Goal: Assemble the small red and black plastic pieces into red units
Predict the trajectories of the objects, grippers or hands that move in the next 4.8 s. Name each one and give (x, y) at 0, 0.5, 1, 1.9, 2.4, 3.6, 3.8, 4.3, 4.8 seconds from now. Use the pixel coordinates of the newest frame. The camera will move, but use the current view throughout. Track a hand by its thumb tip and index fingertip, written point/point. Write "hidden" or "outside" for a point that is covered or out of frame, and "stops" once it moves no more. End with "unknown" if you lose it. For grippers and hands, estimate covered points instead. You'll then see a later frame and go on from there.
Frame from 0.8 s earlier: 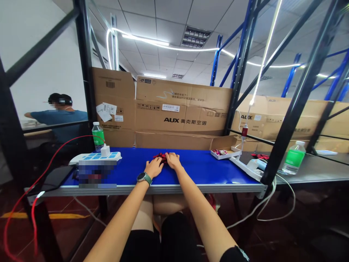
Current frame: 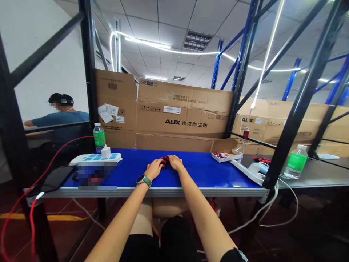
left hand: (161, 164)/(164, 161) (158, 159)/(162, 154) (157, 164)/(162, 155) (153, 164)/(157, 156) (156, 162)/(160, 160) (168, 163)/(170, 157) (167, 163)/(170, 159) (167, 163)/(168, 158) (166, 164)/(167, 157)
right hand: (170, 156)/(168, 156) (177, 160)/(173, 155) (173, 163)/(169, 157) (184, 160)/(185, 158) (174, 160)/(172, 158) (171, 158)/(171, 160) (169, 160)/(170, 162) (170, 157)/(171, 160) (181, 156)/(182, 148)

